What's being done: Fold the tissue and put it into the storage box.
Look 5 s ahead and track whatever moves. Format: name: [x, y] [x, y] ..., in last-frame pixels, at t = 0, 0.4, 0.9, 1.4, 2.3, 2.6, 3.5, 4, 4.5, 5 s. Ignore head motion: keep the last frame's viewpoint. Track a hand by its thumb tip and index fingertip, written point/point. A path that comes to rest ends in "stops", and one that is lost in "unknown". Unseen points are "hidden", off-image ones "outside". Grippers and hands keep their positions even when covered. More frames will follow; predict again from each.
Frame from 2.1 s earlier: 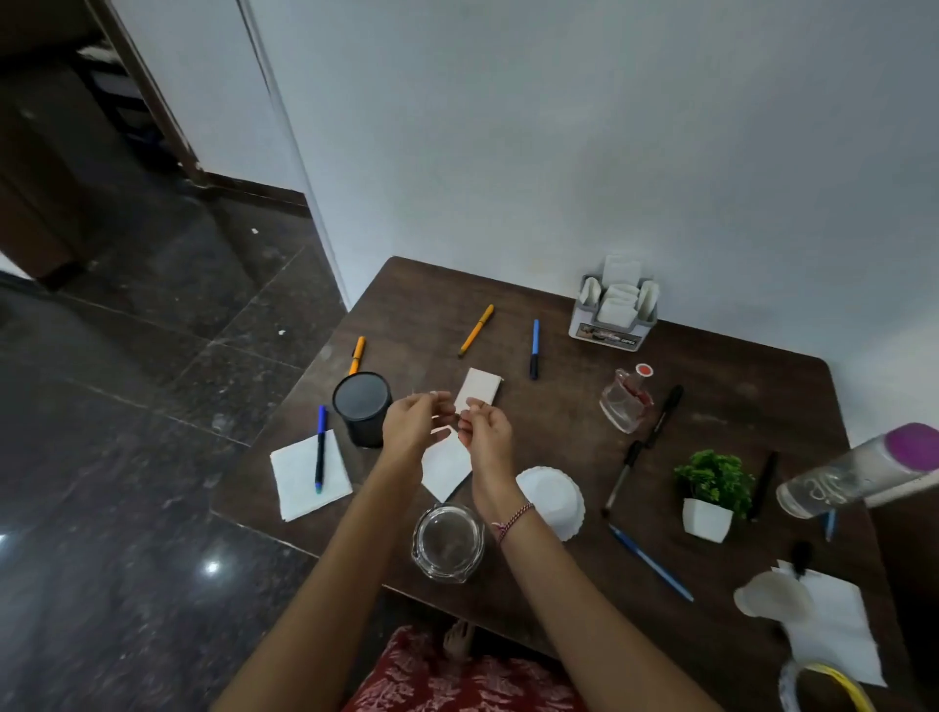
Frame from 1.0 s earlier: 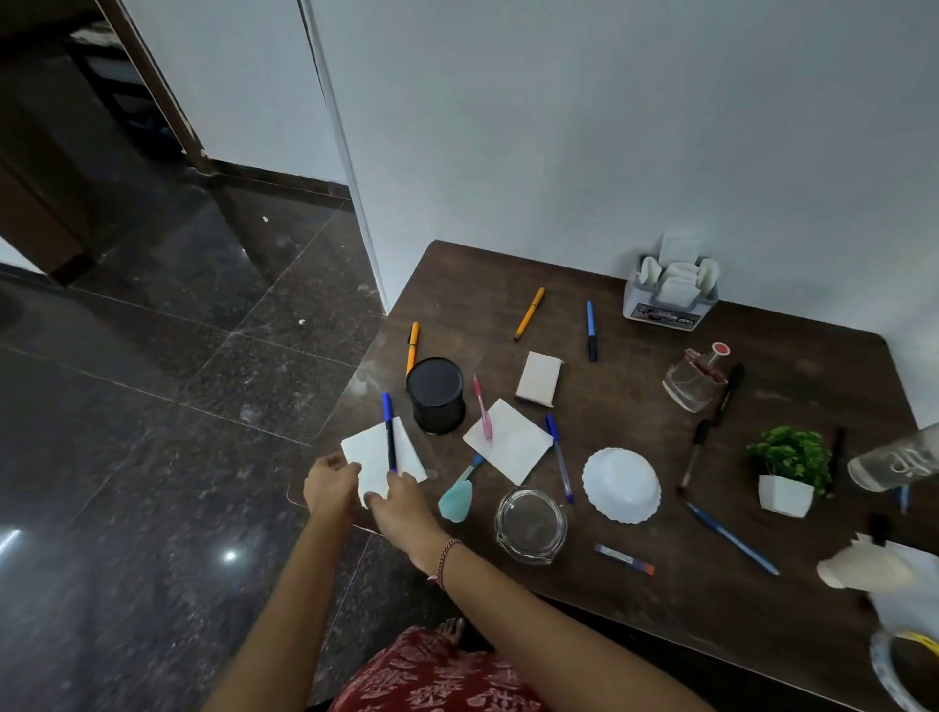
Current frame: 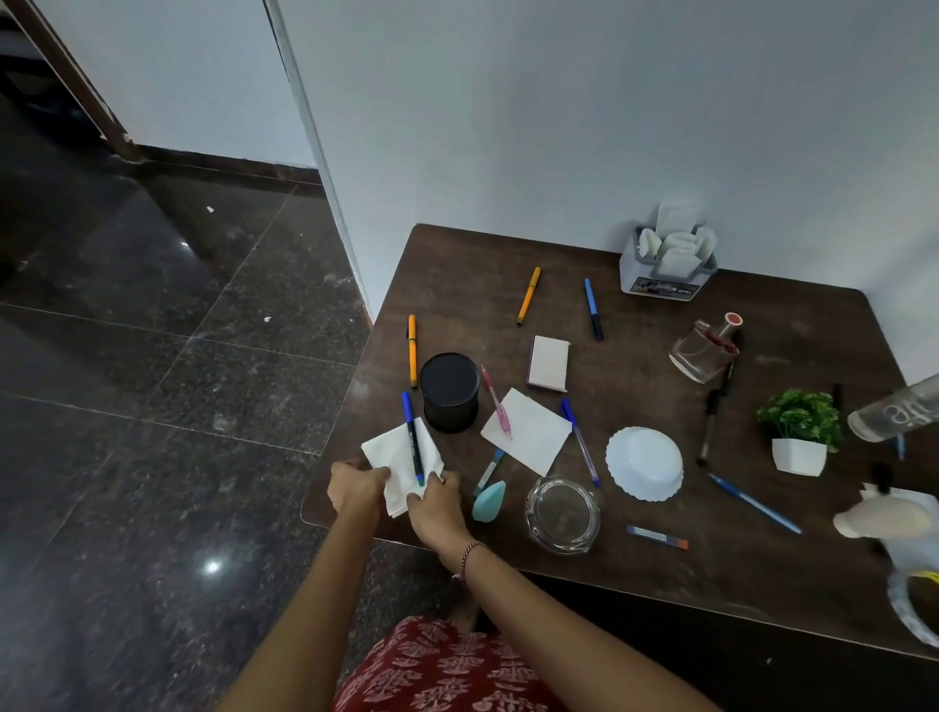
white paper tissue: [401, 462] [390, 457] [381, 444] [395, 392] [652, 344] [707, 331] [721, 218] [691, 207] [672, 225] [654, 230]
left hand: [389, 471]/[363, 466] [385, 452]/[365, 442] [373, 438]/[371, 448] [371, 383]/[380, 374] [609, 327]/[634, 317] [683, 309]/[671, 319] [673, 228]/[671, 222] [662, 239]/[632, 224] [645, 232]/[631, 223] [644, 230]/[635, 224]
right hand: [412, 494]/[432, 474] [402, 489]/[414, 460] [390, 469]/[398, 445] [428, 379]/[432, 380] [678, 344]/[670, 332] [738, 326]/[735, 316] [727, 218]/[731, 219] [699, 206]/[706, 209] [684, 227]/[693, 210] [659, 229]/[663, 229]

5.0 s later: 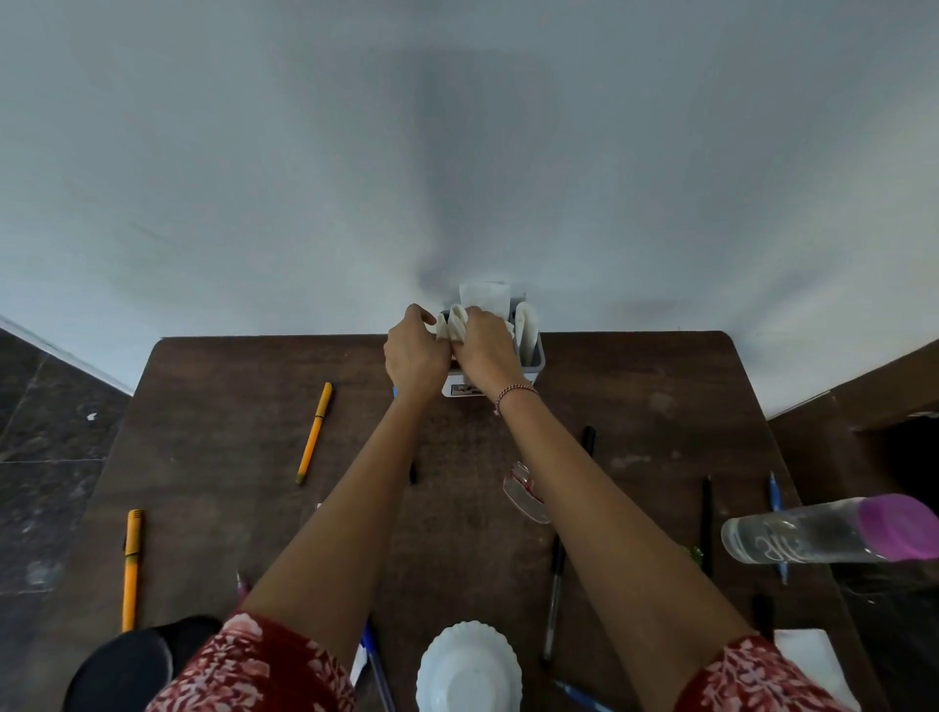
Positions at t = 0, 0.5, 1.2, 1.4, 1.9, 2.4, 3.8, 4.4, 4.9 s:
white paper tissue: [359, 662] [359, 662] [359, 662] [359, 662] [359, 662] [359, 662] [278, 661] [326, 625] [427, 588]
left hand: [439, 331]/[428, 321] [440, 324]/[427, 316] [440, 332]/[433, 331] [449, 349]/[444, 345] [469, 468]/[465, 453] [401, 583]/[396, 567] [305, 678]/[283, 684] [343, 649]/[351, 638] [419, 623]/[411, 601]
right hand: [456, 330]/[465, 323] [467, 317]/[466, 305] [478, 325]/[473, 312] [488, 343]/[484, 330] [519, 460]/[514, 451] [452, 583]/[441, 567] [313, 659]/[311, 635] [341, 645]/[345, 597] [430, 632]/[440, 586]

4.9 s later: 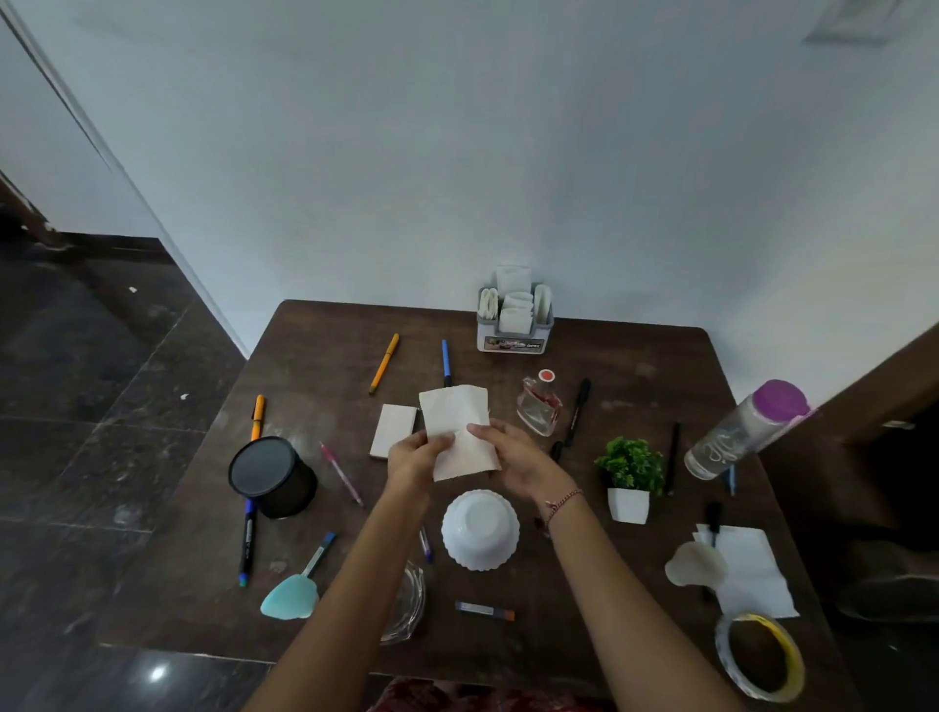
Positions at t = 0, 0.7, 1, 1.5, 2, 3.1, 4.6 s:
white paper tissue: [459, 430] [522, 407] [533, 386] [550, 331] [548, 276] [518, 303] [518, 306]
left hand: [454, 439]/[448, 439] [479, 400]/[499, 391] [500, 369]/[515, 367] [523, 330]/[515, 314] [503, 308]/[510, 294] [502, 311]/[492, 291] [515, 316]/[512, 300]
right hand: [462, 429]/[468, 428] [550, 398]/[535, 388] [576, 381]/[550, 378] [550, 331]/[563, 323] [549, 279]/[552, 275] [532, 303]/[518, 297] [525, 305]/[519, 289]

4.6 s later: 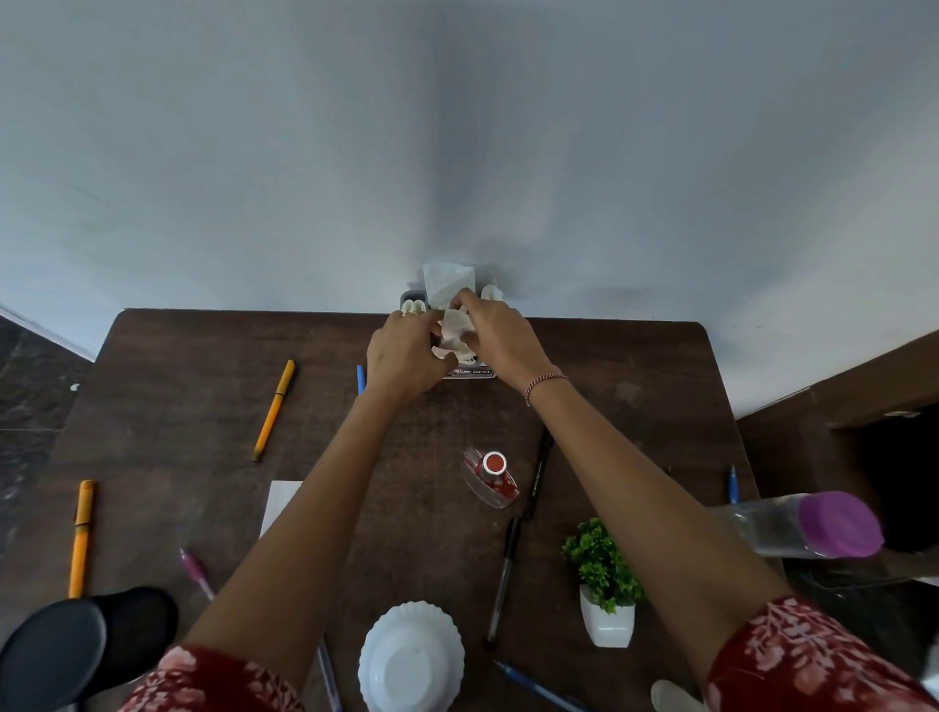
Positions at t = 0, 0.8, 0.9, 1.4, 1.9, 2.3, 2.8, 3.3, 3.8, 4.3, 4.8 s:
small white plastic bottle: [672, 697] [672, 697] [672, 697] [672, 697] [672, 697] [672, 697] [672, 697] [672, 697] outside outside [777, 706]
left hand: [452, 349]/[447, 320] [442, 358]/[436, 332] [448, 369]/[438, 327] [431, 356]/[440, 329] [440, 353]/[437, 293] [482, 390]/[471, 310] [621, 537]/[623, 478] [705, 704]/outside outside [746, 706]/[755, 674] [724, 653]/[737, 634]
right hand: [465, 331]/[457, 305] [457, 377]/[456, 325] [467, 360]/[461, 325] [462, 361]/[447, 315] [465, 358]/[478, 301] [517, 396]/[549, 336] [652, 546]/[651, 502] [923, 706]/[886, 682] [803, 683]/[791, 663] [826, 692]/[818, 673] [760, 683]/[774, 664]

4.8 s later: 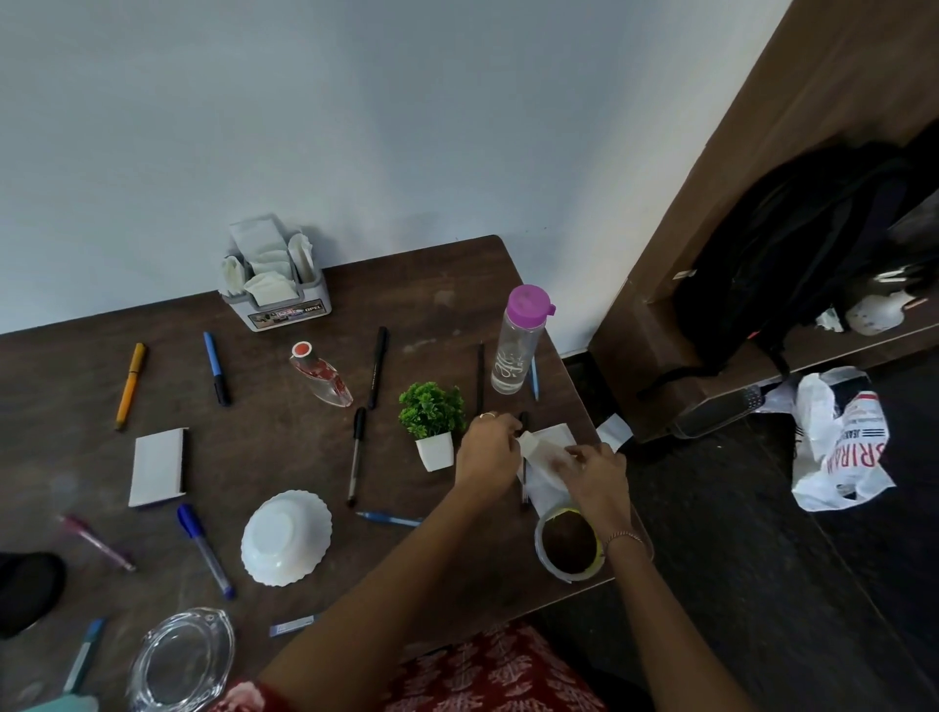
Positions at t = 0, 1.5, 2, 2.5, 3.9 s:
white paper tissue: [550, 465] [547, 463] [543, 458] [541, 445] [286, 453]
small white plastic bottle: [543, 454] [478, 491] stops
left hand: [505, 433]/[519, 422] [534, 469]/[542, 470] [522, 458]/[526, 455] [529, 470]/[507, 446] [295, 449]/[285, 427]
right hand: [553, 458]/[570, 447] [548, 468]/[572, 440] [542, 444]/[545, 440] [545, 436]/[552, 427] [320, 434]/[321, 430]

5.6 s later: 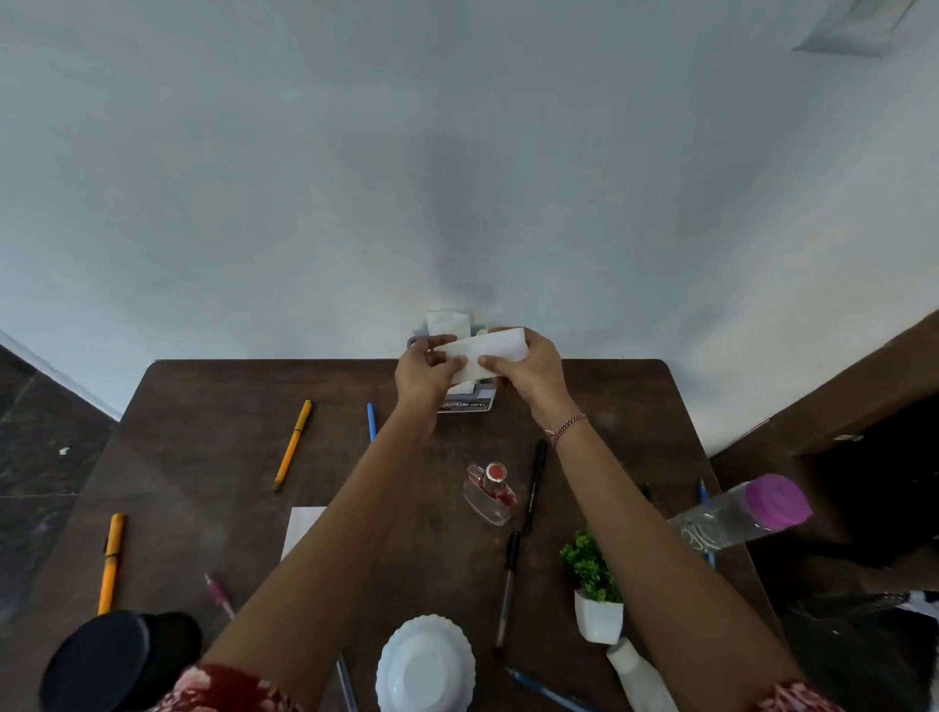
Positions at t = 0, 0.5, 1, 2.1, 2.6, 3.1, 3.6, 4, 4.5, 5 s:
white paper tissue: [484, 354] [474, 322] [456, 345] [445, 356] [456, 353] [463, 350] [454, 364] stops
left hand: [460, 360]/[451, 343] [436, 363]/[446, 334] [431, 375]/[433, 356] [430, 365]/[423, 346] [435, 354]/[433, 350] [449, 351]/[440, 350] [436, 349]/[425, 348] [435, 350]/[429, 352] [446, 364]/[430, 348] [441, 356]/[427, 352]
right hand: [481, 358]/[495, 335] [487, 327]/[470, 316] [472, 346]/[454, 340] [453, 363]/[444, 365] [458, 359]/[455, 336] [480, 375]/[487, 357] [473, 375]/[466, 355] [471, 361]/[477, 353] [468, 371]/[457, 337] [452, 360]/[466, 353]

